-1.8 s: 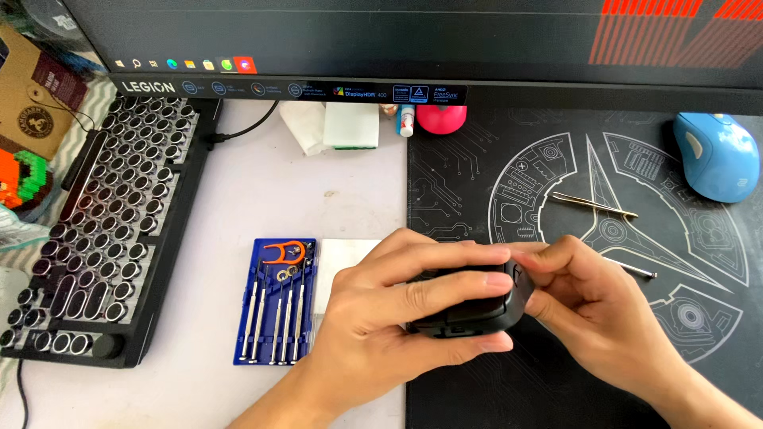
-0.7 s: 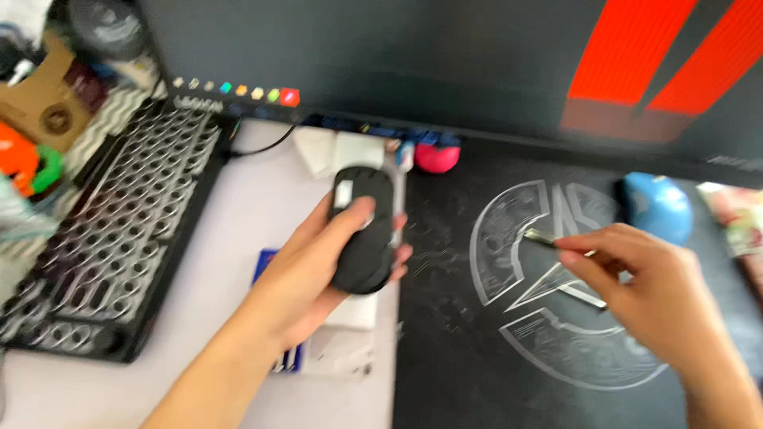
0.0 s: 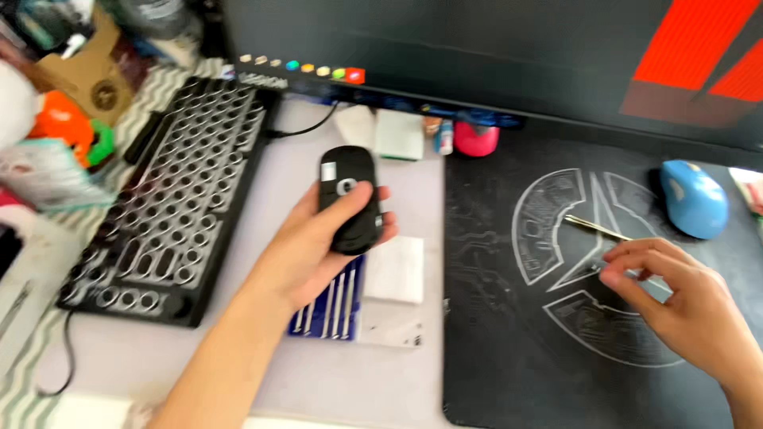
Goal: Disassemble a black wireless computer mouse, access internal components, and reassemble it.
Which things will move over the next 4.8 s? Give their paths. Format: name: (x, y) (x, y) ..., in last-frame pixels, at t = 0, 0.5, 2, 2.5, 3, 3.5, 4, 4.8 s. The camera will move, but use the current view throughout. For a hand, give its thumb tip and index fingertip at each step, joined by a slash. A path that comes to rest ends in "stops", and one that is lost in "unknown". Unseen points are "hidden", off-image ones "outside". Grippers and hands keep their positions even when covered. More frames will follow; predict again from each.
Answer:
black wireless mouse: (349, 200) (349, 201) (366, 215) (409, 242) (470, 267) (506, 283) (513, 301) (514, 306)
small silver precision screwdriver: (622, 275) (401, 279) (394, 305) (484, 279) (586, 263) (618, 239) (602, 239) (595, 244)
left hand: (363, 190)/(366, 179) (295, 157)/(362, 177) (314, 171)/(382, 190) (377, 194)/(438, 221) (450, 229)/(497, 243) (522, 277)/(522, 250) (529, 301)/(521, 254) (530, 307)/(518, 256)
right hand: (607, 277)/(610, 285) (436, 271)/(417, 271) (435, 320)/(415, 317) (524, 306)/(509, 300) (575, 294)/(557, 288) (590, 274)/(569, 264) (582, 280)/(562, 272) (572, 281)/(553, 280)

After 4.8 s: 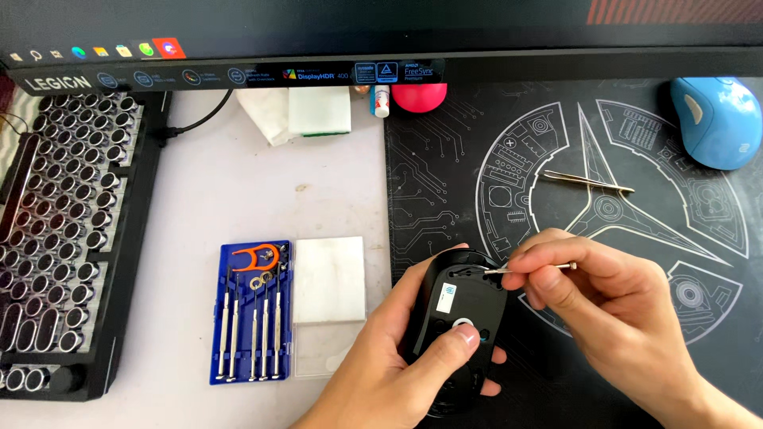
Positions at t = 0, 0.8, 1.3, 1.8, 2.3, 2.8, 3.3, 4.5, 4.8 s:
small silver precision screwdriver: (527, 269) (531, 270) (530, 273) (535, 282) (543, 298) (550, 299) (551, 299) (548, 301) (548, 305)
left hand: (474, 328)/(466, 247) (478, 330)/(469, 251) (477, 330)/(467, 249) (478, 331)/(469, 244) (481, 330)/(466, 237) (488, 336)/(471, 240) stops
right hand: (537, 273)/(512, 274) (545, 274)/(519, 273) (543, 276)/(519, 278) (546, 282)/(525, 283) (542, 302)/(533, 289) (540, 294)/(553, 305) (548, 295)/(542, 293) (543, 293)/(547, 292) (538, 298)/(555, 296)

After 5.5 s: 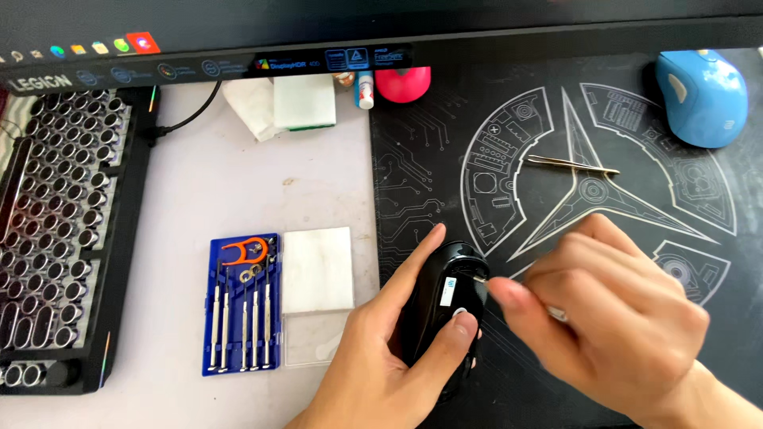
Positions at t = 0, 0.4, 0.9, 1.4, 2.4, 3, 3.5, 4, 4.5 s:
black wireless mouse: (447, 312) (442, 317) (437, 315) (318, 224) (261, 207) (262, 209) (263, 208) (262, 209) (271, 210)
small silver precision screwdriver: (520, 298) (516, 283) (513, 294) (506, 249) (348, 312) (350, 313) (351, 314) (351, 316) (371, 301)
left hand: (467, 314)/(449, 225) (466, 322)/(446, 222) (458, 319)/(441, 222) (294, 192)/(349, 185) (195, 173)/(280, 164) (198, 177)/(284, 167) (202, 176)/(283, 166) (203, 178)/(283, 165) (216, 171)/(292, 172)
right hand: (496, 278)/(543, 312) (503, 274)/(504, 274) (482, 282)/(507, 294) (492, 250)/(490, 267) (348, 312)/(349, 299) (349, 317)/(350, 300) (347, 318)/(351, 301) (349, 319)/(350, 304) (370, 308)/(371, 289)

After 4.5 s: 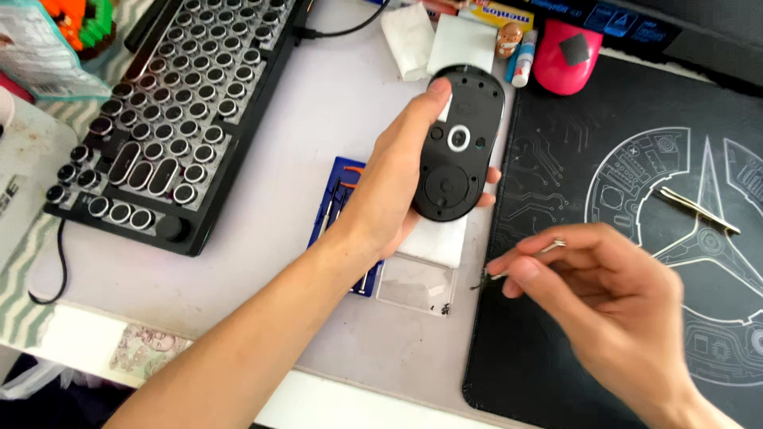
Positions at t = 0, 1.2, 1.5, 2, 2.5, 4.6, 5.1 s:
black wireless mouse: (458, 143) (556, 293) (556, 294) (557, 295) (559, 295) outside outside
small silver precision screwdriver: (517, 265) (684, 233) (673, 234) (673, 235) (681, 241) (700, 220) (656, 214)
left hand: (446, 83)/(483, 115) (561, 230)/(594, 235) (563, 232)/(593, 241) (564, 233)/(595, 243) (565, 235)/(595, 247) (549, 377)/(555, 362) (564, 396)/(570, 383)
right hand: (516, 271)/(519, 254) (691, 240)/(688, 224) (685, 239)/(679, 224) (681, 239)/(678, 225) (676, 245)/(691, 237) (703, 217)/(719, 218) (656, 211)/(668, 214)

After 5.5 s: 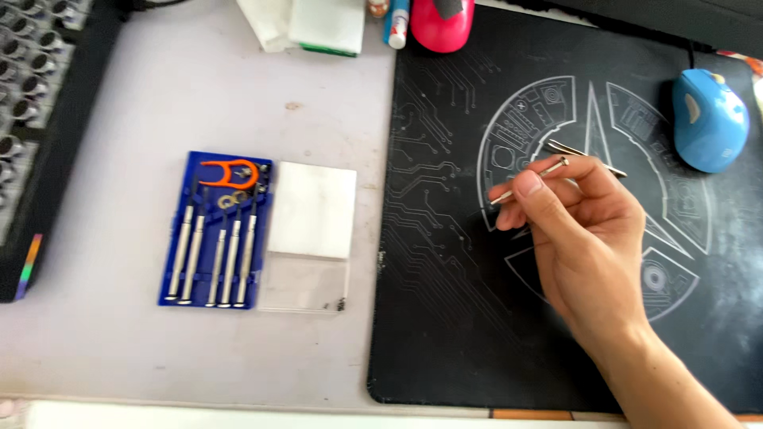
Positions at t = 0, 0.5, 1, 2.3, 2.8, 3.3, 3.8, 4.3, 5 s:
black wireless mouse: (526, 380) (548, 336) (503, 318) (501, 319) (500, 320) (499, 322) (499, 324) (500, 322) (503, 320)
small silver precision screwdriver: (522, 186) (541, 171) (543, 170) (540, 173) (538, 174) (538, 176) (541, 177) (537, 179) (531, 189)
left hand: (505, 369)/(517, 340) (535, 315)/(543, 270) (494, 279)/(513, 253) (491, 276)/(514, 262) (492, 275)/(512, 266) (491, 274)/(515, 267) (472, 266)/(514, 257) (475, 268)/(514, 248) (480, 306)/(468, 200)
right hand: (523, 181)/(535, 181) (541, 162)/(551, 173) (544, 165)/(553, 178) (542, 166)/(550, 182) (540, 166)/(548, 183) (541, 170)/(553, 182) (541, 170)/(551, 179) (541, 171)/(549, 184) (534, 177)/(539, 180)

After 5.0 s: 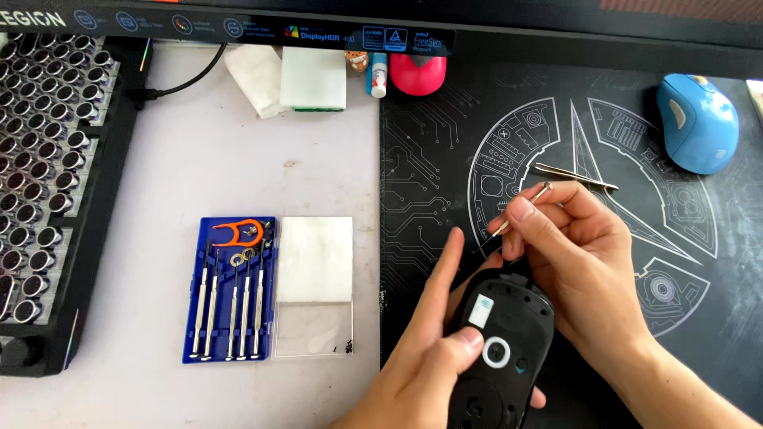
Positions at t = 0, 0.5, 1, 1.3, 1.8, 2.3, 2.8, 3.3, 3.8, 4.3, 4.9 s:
black wireless mouse: (497, 350) (499, 353) (493, 360) (397, 398) (343, 406) (466, 345) (483, 319) (478, 318) (482, 318) (484, 330) (474, 325)
small silver precision screwdriver: (514, 218) (506, 228) (515, 218) (518, 213) (513, 214) (552, 298) (538, 263) (527, 262) (537, 253) stops
left hand: (471, 339)/(455, 234) (477, 349)/(471, 243) (468, 348)/(457, 249) (369, 410)/(370, 305) (321, 419)/(329, 317) (427, 308)/(454, 236) (451, 274)/(473, 217) (448, 273)/(462, 214) (452, 281)/(459, 214) (453, 300)/(451, 229) (453, 315)/(448, 230)
right hand: (515, 207)/(520, 208) (505, 215)/(514, 217) (515, 213)/(528, 214) (516, 207)/(528, 215) (515, 211)/(522, 213) (531, 304)/(559, 294) (521, 259)/(543, 257) (524, 251)/(519, 253) (520, 249)/(533, 229) (517, 252)/(512, 241) (517, 263)/(524, 247)

